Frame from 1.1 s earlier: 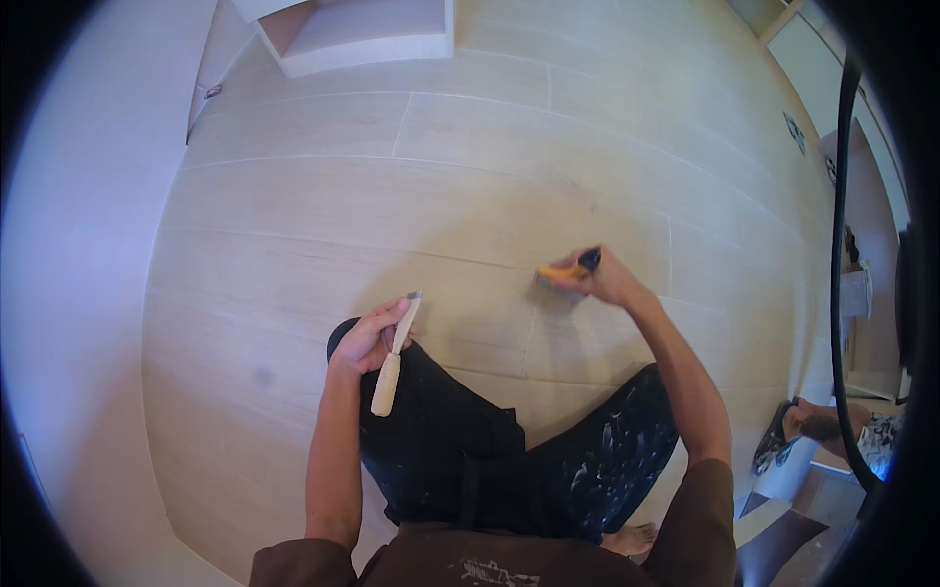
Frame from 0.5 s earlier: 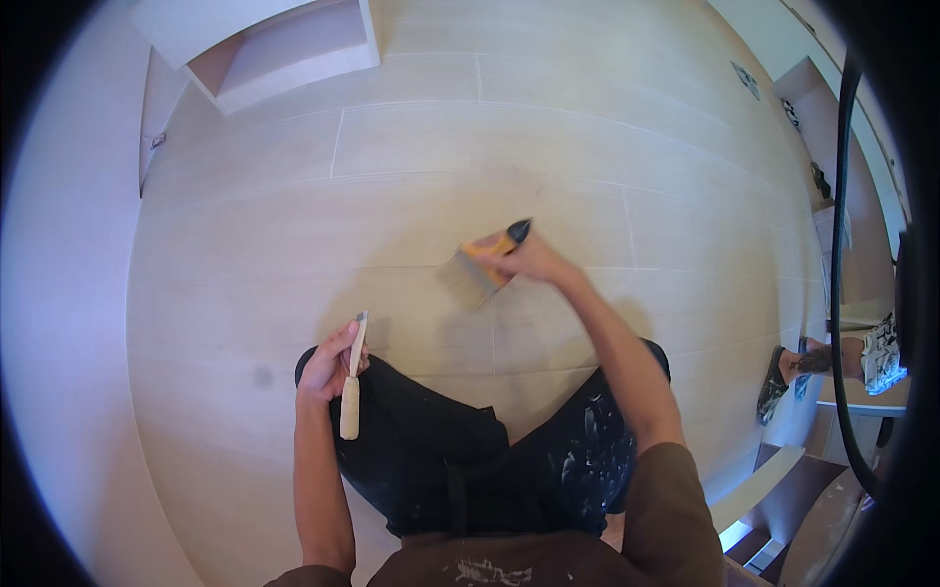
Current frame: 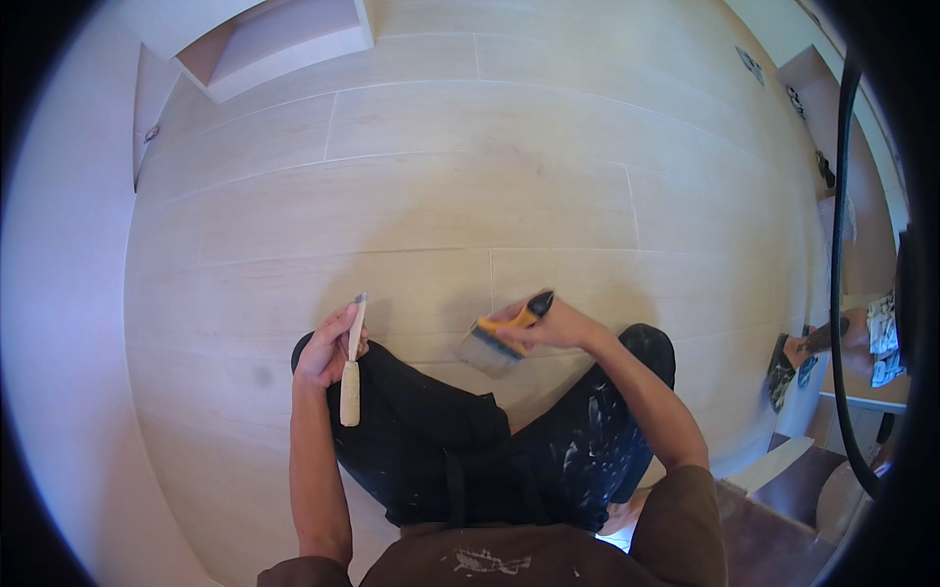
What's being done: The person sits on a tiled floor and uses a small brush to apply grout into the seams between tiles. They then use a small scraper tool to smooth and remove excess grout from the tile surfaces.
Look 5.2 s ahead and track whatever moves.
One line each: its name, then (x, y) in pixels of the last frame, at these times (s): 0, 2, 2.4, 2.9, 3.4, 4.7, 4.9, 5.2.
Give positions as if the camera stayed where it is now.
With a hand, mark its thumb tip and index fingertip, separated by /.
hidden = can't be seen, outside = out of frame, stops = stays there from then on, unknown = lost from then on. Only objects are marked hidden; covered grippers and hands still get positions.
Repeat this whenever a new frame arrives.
orange-handled paintbrush: (507, 332) (631, 249) stops
small scraper with pale wooden handle: (352, 361) (473, 324) (479, 289) (483, 309) (484, 380) (480, 328) (477, 302) (474, 295)
left hand: (345, 302)/(356, 319) (480, 306)/(464, 326) (486, 271)/(468, 289) (486, 296)/(473, 316) (484, 370)/(477, 388) (480, 313)/(467, 333) (483, 293)/(471, 313) (475, 282)/(463, 301)
right hand: (507, 321)/(502, 311) (478, 336)/(488, 309) (480, 300)/(490, 272) (489, 328)/(494, 299) (486, 397)/(493, 372) (484, 342)/(489, 317) (482, 322)/(488, 298) (479, 310)/(484, 288)

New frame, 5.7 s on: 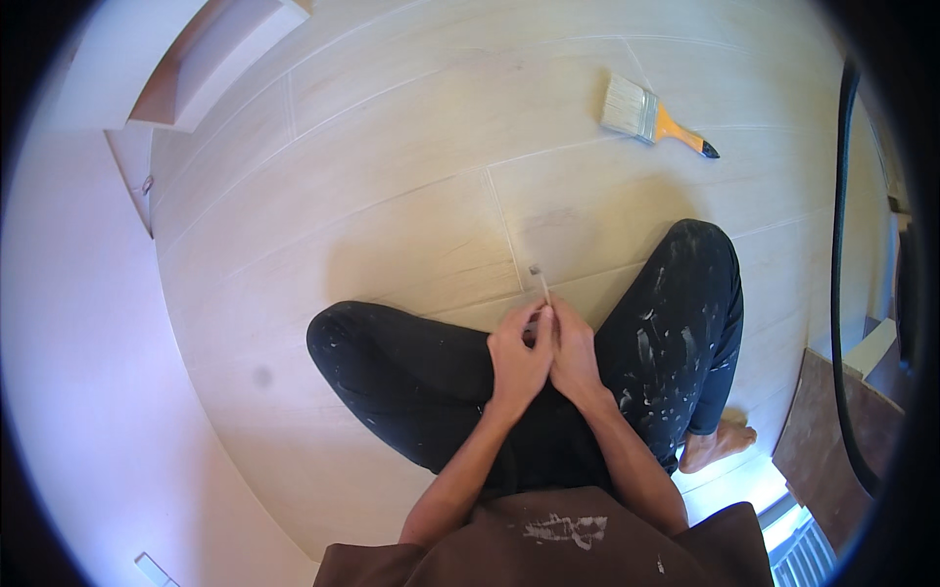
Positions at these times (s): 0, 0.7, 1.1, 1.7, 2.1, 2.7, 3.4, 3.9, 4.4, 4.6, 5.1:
small scraper with pale wooden handle: (548, 305) (547, 314) (543, 311) (532, 318) (528, 318) (520, 319) (519, 321) (516, 319) (515, 316) (516, 316) (517, 329)
left hand: (543, 308)/(540, 301) (541, 328)/(535, 298) (537, 323)/(532, 291) (522, 297)/(516, 315) (514, 298)/(509, 318) (509, 298)/(502, 321) (512, 297)/(501, 320) (511, 296)/(501, 319) (512, 296)/(501, 316) (511, 295)/(499, 316) (507, 304)/(498, 323)
right hand: (544, 314)/(544, 280) (538, 330)/(537, 289) (532, 326)/(536, 283) (531, 342)/(528, 305) (527, 344)/(524, 301) (515, 341)/(515, 302) (513, 342)/(516, 319) (509, 344)/(513, 315) (507, 342)/(513, 313) (506, 342)/(513, 313) (517, 352)/(518, 314)

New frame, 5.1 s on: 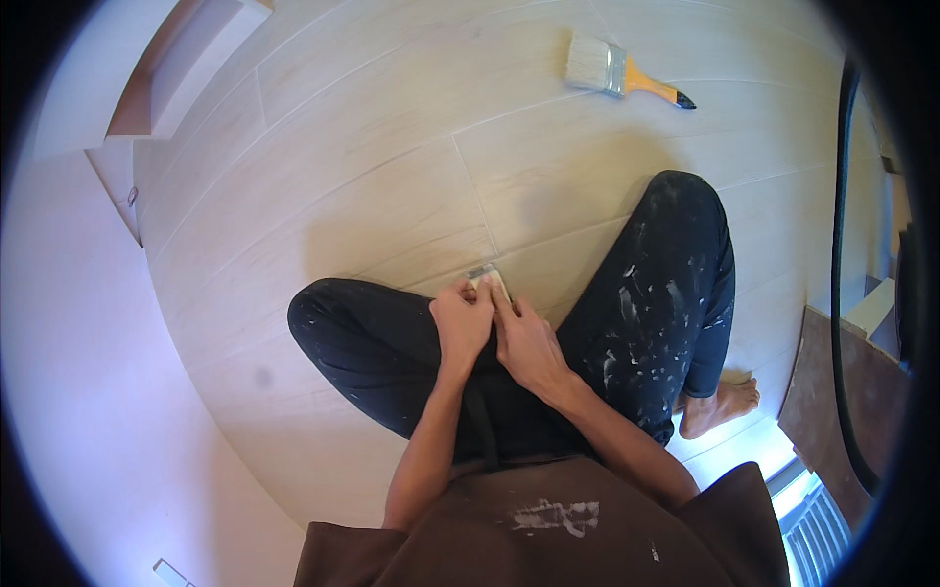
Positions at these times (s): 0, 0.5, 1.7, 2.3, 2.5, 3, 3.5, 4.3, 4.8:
small scraper with pale wooden handle: (498, 296) (500, 290) (461, 177) (461, 175) (459, 186) (503, 286) (498, 274) (484, 238) (468, 205)
left hand: (486, 272)/(478, 292) (490, 268)/(486, 291) (455, 157)/(450, 183) (452, 147)/(448, 175) (449, 173)/(449, 197) (497, 269)/(497, 280) (490, 252)/(485, 275) (477, 216)/(475, 236) (461, 187)/(458, 213)
right hand: (499, 320)/(498, 281) (503, 311)/(503, 274) (468, 193)/(461, 169) (467, 187)/(462, 155) (466, 211)/(463, 175) (506, 298)/(506, 268) (502, 285)/(502, 250) (483, 256)/(487, 218) (469, 227)/(474, 186)

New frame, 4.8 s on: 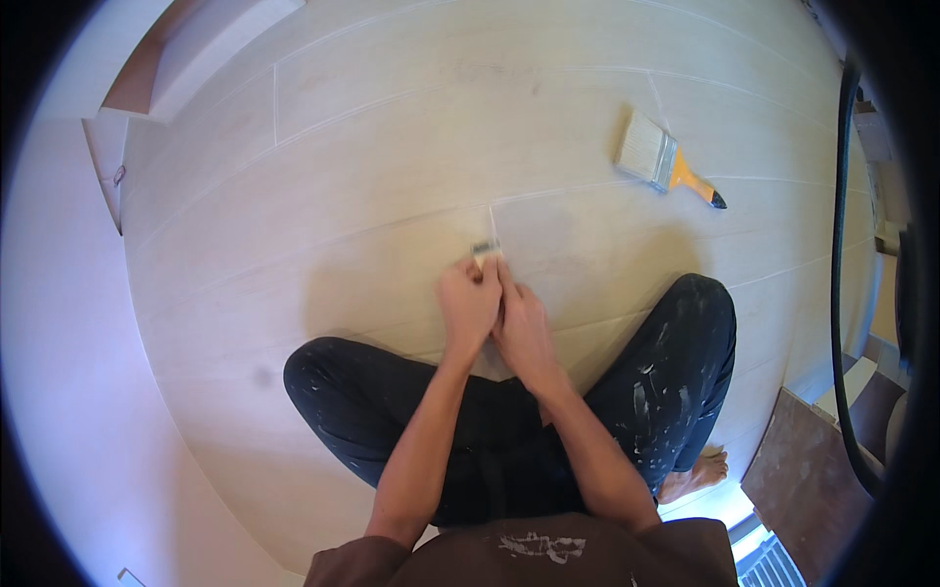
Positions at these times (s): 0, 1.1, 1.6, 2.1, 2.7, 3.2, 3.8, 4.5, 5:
orange-handled paintbrush: (673, 164) (586, 338) (556, 124) (564, 181) (571, 273) (590, 338) (678, 155) (600, 178) (630, 222)
small scraper with pale wooden handle: (493, 276) (346, 412) (349, 406) (349, 408) (346, 408) (345, 403) (341, 399) (331, 409) (331, 399)
left hand: (490, 257)/(482, 282) (321, 361)/(341, 370) (324, 354)/(343, 366) (322, 357)/(343, 366) (323, 354)/(341, 360) (320, 351)/(339, 357) (315, 347)/(332, 350) (292, 391)/(306, 382) (339, 402)/(315, 387)
right hand: (491, 299)/(503, 256) (625, 338)/(611, 312) (599, 132)/(596, 130) (592, 170)/(591, 171) (599, 251)/(601, 249) (627, 309)/(613, 300) (711, 188)/(707, 175) (605, 198)/(612, 190) (616, 230)/(621, 217)

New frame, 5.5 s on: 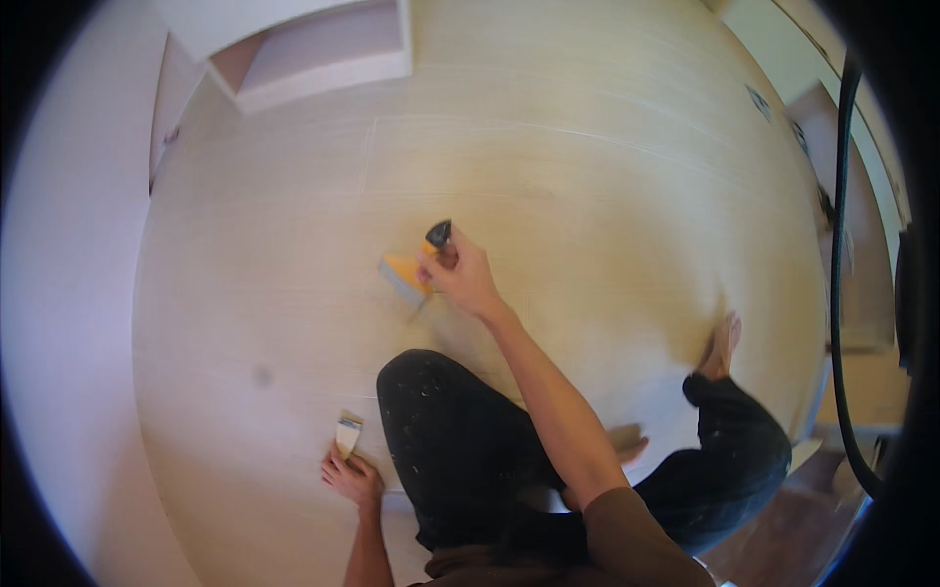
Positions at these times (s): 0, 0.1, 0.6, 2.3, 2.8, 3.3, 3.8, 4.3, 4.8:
orange-handled paintbrush: (416, 270) (418, 243) (534, 145) (500, 258) (612, 134) (637, 170) stops
small scraper with pale wooden handle: (345, 445) (347, 448) (352, 449) (505, 555) (590, 404) (624, 346) (613, 331) (608, 288) (642, 363)
left hand: (350, 456)/(331, 442) (352, 459)/(333, 444) (356, 461)/(336, 448) (507, 550)/(497, 550) (580, 409)/(576, 396) (617, 347)/(615, 339) (607, 512)/(597, 527) (607, 498)/(595, 517) (599, 503)/(590, 521)
right hand: (425, 256)/(431, 249) (434, 228)/(441, 222) (544, 130)/(547, 120) (504, 242)/(495, 240) (614, 153)/(609, 140) (633, 208)/(626, 204) (597, 341)/(582, 337) (596, 297)/(571, 280) (634, 374)/(616, 369)

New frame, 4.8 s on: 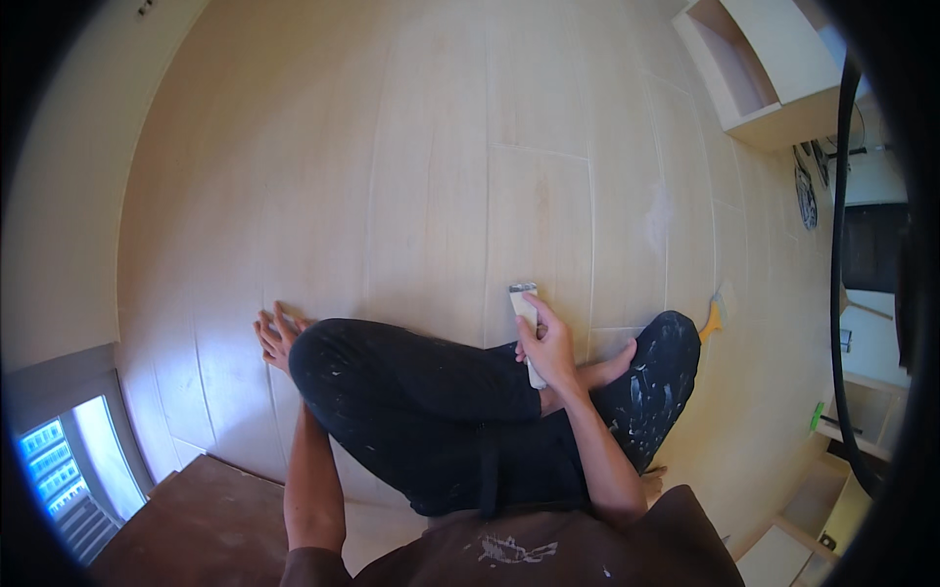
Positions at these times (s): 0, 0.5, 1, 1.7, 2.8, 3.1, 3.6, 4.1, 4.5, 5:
small scraper with pale wooden handle: (530, 333) (533, 354) (533, 357) (504, 398) (507, 370) (509, 361) (517, 379) (491, 380) (496, 367) (490, 371)
left hand: (297, 322)/(273, 305) (302, 317)/(278, 298) (308, 322)/(279, 303) (288, 286)/(269, 266) (281, 247)/(264, 229) stops
right hand: (518, 320)/(521, 296) (517, 343)/(520, 324) (524, 349)/(529, 328) (497, 383)/(504, 358) (501, 360)/(509, 335) (502, 350)/(509, 328) (518, 372)/(525, 349) (482, 384)/(496, 359) (491, 359)/(508, 331) (480, 372)/(495, 346)

